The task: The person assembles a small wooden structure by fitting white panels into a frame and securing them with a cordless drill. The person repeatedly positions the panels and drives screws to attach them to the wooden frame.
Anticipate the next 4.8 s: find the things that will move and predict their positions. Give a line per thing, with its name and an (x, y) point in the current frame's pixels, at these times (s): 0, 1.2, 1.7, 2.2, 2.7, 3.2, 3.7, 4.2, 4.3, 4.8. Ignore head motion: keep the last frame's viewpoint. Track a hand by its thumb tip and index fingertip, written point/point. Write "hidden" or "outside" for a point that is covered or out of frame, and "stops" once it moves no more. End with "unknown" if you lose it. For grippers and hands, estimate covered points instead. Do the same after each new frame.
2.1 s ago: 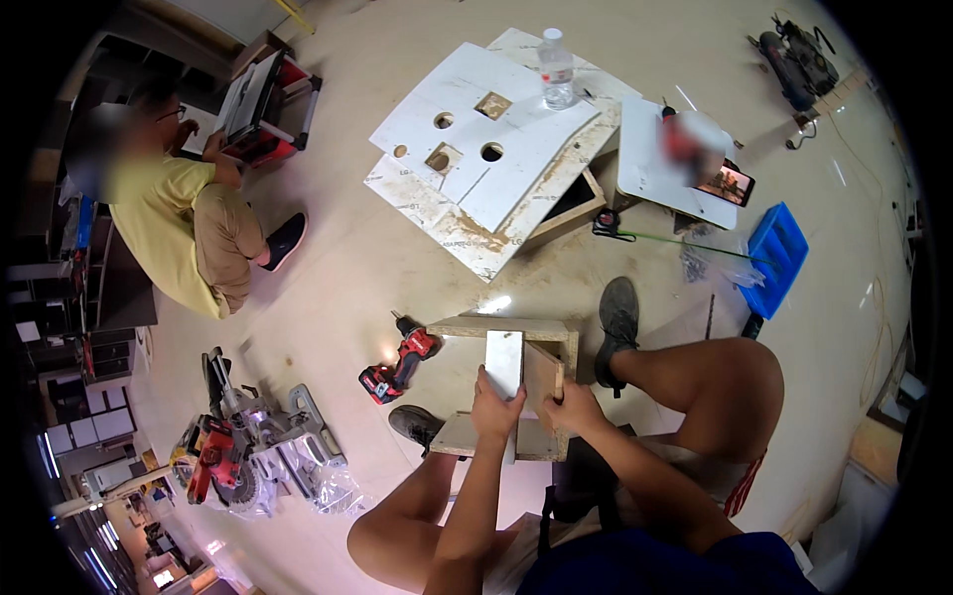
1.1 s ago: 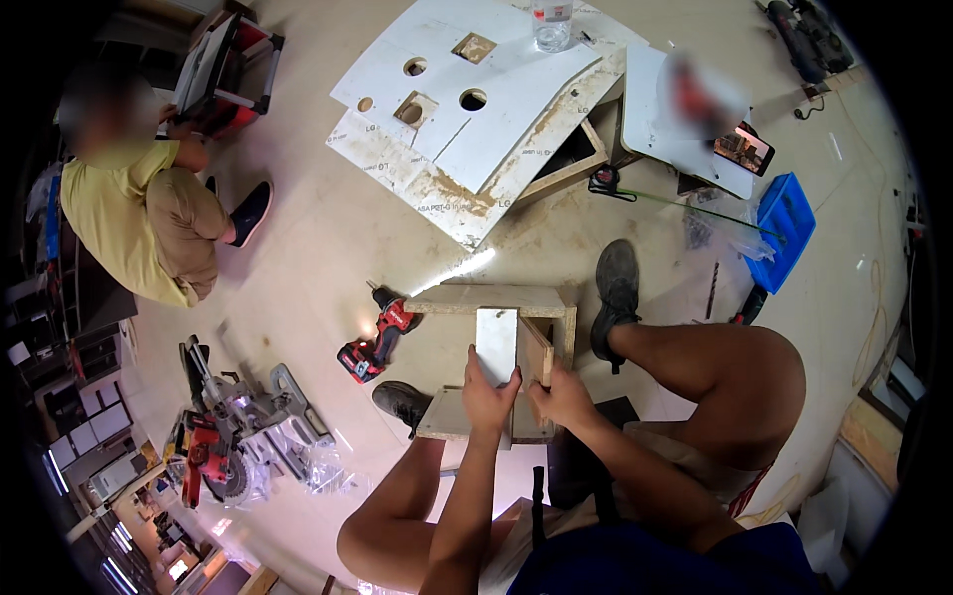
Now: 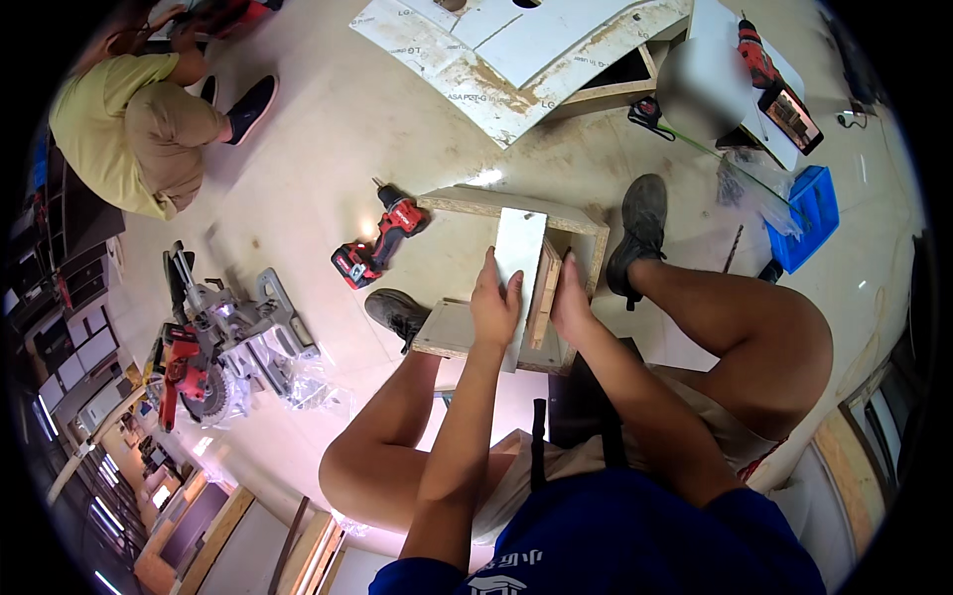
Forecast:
brown plywood board: (545, 292) (538, 318) (543, 324) (487, 327) (532, 320) (529, 320) (559, 319) (559, 305) stops
left hand: (518, 274)/(488, 250) (507, 247)/(505, 239) (510, 245)/(506, 239) (499, 247)/(494, 242) (461, 237)/(480, 241) (510, 247)/(508, 244) (520, 244)/(507, 237) stops
right hand: (567, 256)/(537, 258) (549, 245)/(535, 245) (546, 242)/(532, 243) (540, 233)/(528, 236) (536, 234)/(525, 237) (531, 241)/(520, 244) (545, 242)/(535, 244) (538, 226)/(529, 226) stops

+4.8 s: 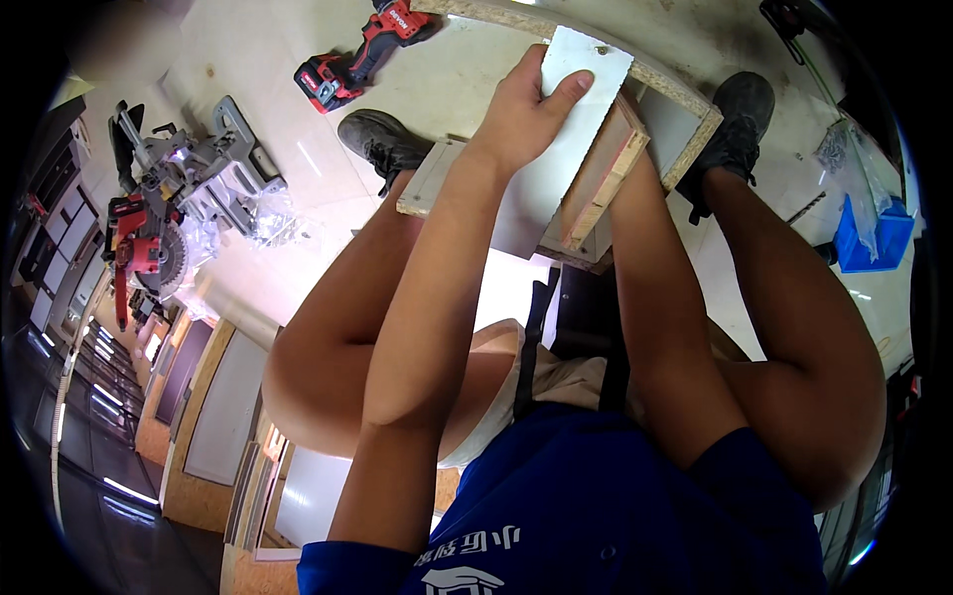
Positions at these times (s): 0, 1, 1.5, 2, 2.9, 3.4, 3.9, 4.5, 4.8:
brown plywood board: (605, 173) (611, 166) (593, 181) (571, 183) (567, 182) (570, 180) (571, 182) hidden hidden
left hand: (591, 80)/(573, 67) (593, 78)/(570, 62) (585, 89)/(563, 68) (575, 92)/(560, 77) (570, 94)/(558, 79) (572, 89)/(562, 76) stops
right hand: (600, 63)/(586, 58) (602, 63)/(589, 58) (596, 83)/(583, 79) (590, 86)/(578, 83) (594, 81)/(583, 77) stops

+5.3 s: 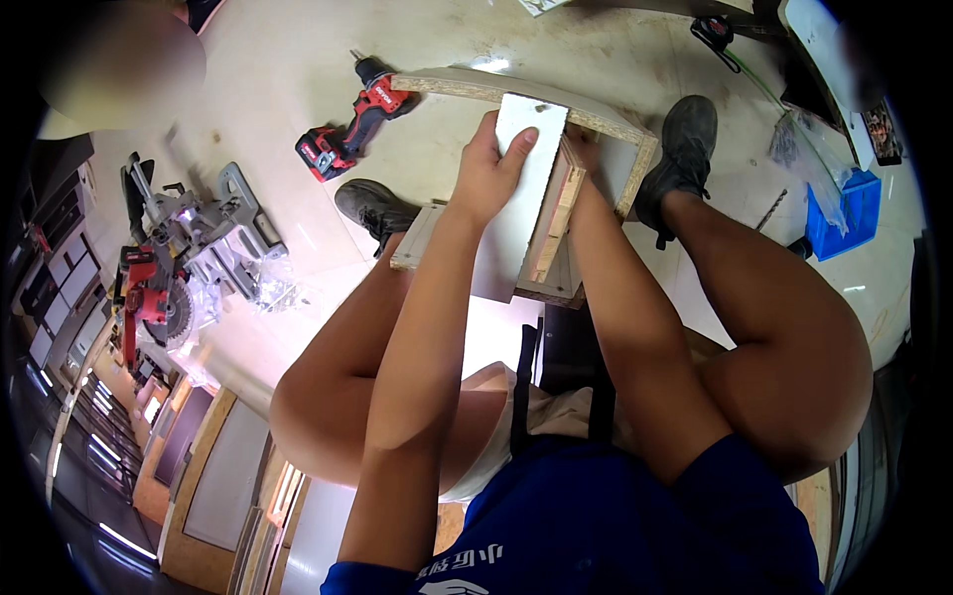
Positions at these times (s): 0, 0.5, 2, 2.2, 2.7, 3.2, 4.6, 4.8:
brown plywood board: hidden (577, 200) (551, 197) stops
red and black cordless drill: (357, 122) (357, 122) (362, 125) (367, 101) (365, 117) (284, 196) (445, 211) (442, 209)
left hand: (533, 131)/(520, 117) (542, 130)/(525, 116) (345, 173)/(330, 155) (374, 149)/(362, 111) (385, 122)/(361, 101) (306, 197)/(306, 183) (457, 250)/(463, 197) (454, 251)/(457, 199)

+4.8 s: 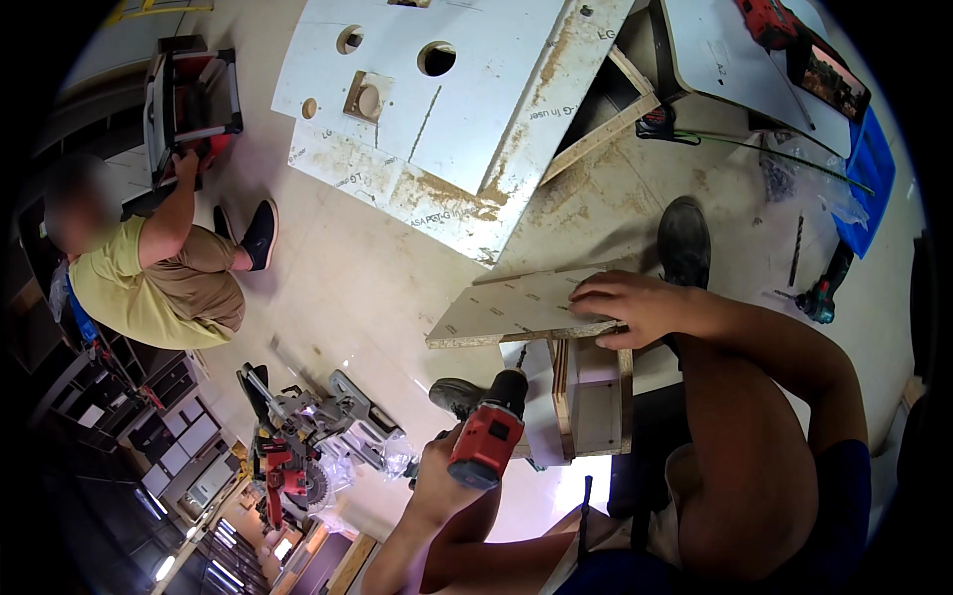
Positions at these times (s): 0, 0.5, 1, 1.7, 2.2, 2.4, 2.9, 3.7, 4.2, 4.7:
red and black cordless drill: (484, 434) (486, 433) (481, 426) (476, 418) (474, 417) (472, 419) (473, 416) (481, 421) (478, 417) (474, 414)
left hand: (496, 462)/(490, 429) (498, 459)/(488, 427) (495, 452)/(487, 435) (483, 442)/(487, 422) (492, 439)/(493, 425) (491, 444)/(491, 428) (488, 439)/(489, 423) (496, 447)/(495, 419) (495, 441)/(496, 412) (491, 436)/(494, 414)
right hand: (606, 342)/(579, 309) (588, 343)/(557, 318) (555, 351)/(489, 348) (548, 348)/(503, 352) (544, 344)/(493, 349) (545, 345)/(491, 349) (547, 343)/(493, 346) (551, 338)/(501, 342) (552, 337)/(503, 338) (553, 336)/(507, 335)

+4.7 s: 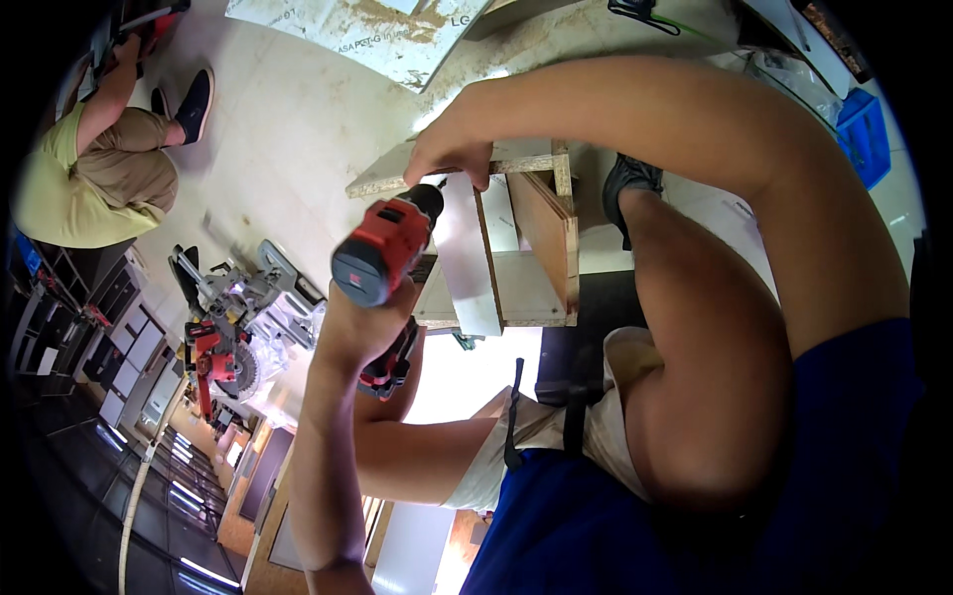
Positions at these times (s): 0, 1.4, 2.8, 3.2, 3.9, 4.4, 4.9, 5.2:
narrow white panel: (466, 256) (466, 258) (459, 260) (463, 257) (462, 199) (450, 179) (449, 171) (448, 171)
red and black cordless drill: (383, 250) (389, 265) (389, 255) (398, 259) (437, 276) (435, 269) stops
left hand: (402, 278)/(407, 252) (414, 295)/(407, 262) (417, 278)/(420, 271) (436, 279)/(439, 277) (461, 299)/(440, 249) (459, 296)/(428, 236) (453, 286)/(430, 232) (452, 284)/(425, 229)
right hand: (485, 184)/(434, 179) (477, 187)/(416, 197) (477, 183)/(431, 193) (479, 183)/(425, 190) (495, 179)/(425, 175) (485, 182)/(424, 173) (494, 179)/(433, 163) (500, 181)/(422, 161)

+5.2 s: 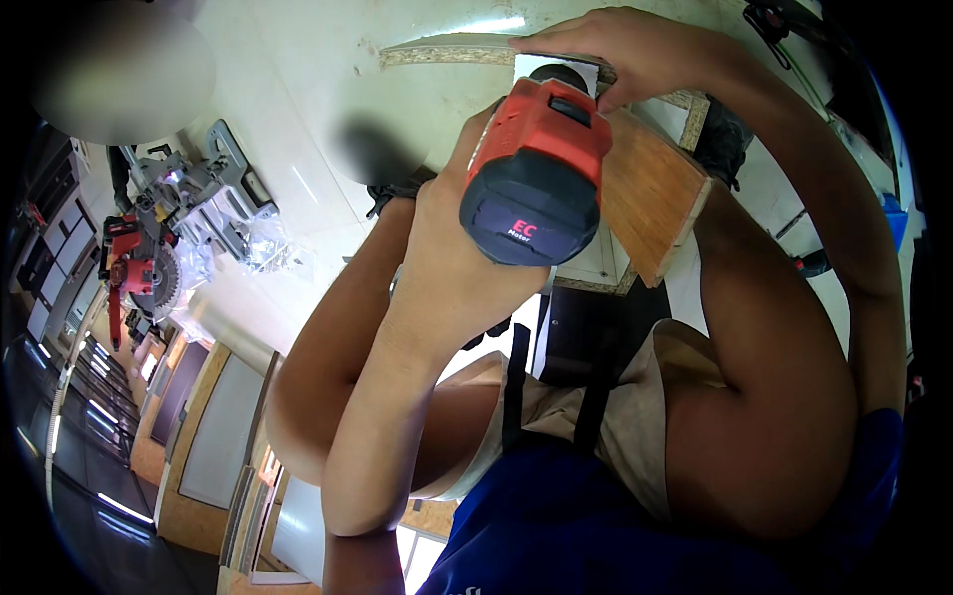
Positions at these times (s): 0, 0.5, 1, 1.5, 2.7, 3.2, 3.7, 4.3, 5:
narrow white panel: (554, 64) (522, 224) (522, 224) (536, 196) (570, 171) (573, 166) (564, 180) (570, 184) (569, 176)
red and black cordless drill: (539, 171) (388, 235) (269, 424) (168, 378) (464, 184) (473, 170) (491, 146) (477, 166) (453, 151)
left hand: (550, 210)/(548, 115) (396, 271)/(368, 181) (167, 422)/(130, 397) (184, 392)/(173, 363) (522, 237)/(490, 195) (526, 220)/(497, 186) (547, 205)/(515, 160) (483, 222)/(483, 171) (476, 208)/(485, 172)
right hand: (603, 105)/(516, 39) (833, 240)/(822, 153) (545, 274)/(584, 210) (581, 167)/(586, 143) (561, 91)/(545, 129) (558, 91)/(554, 135) (523, 100)/(517, 95) (510, 116)/(518, 101) (511, 111)/(522, 91)

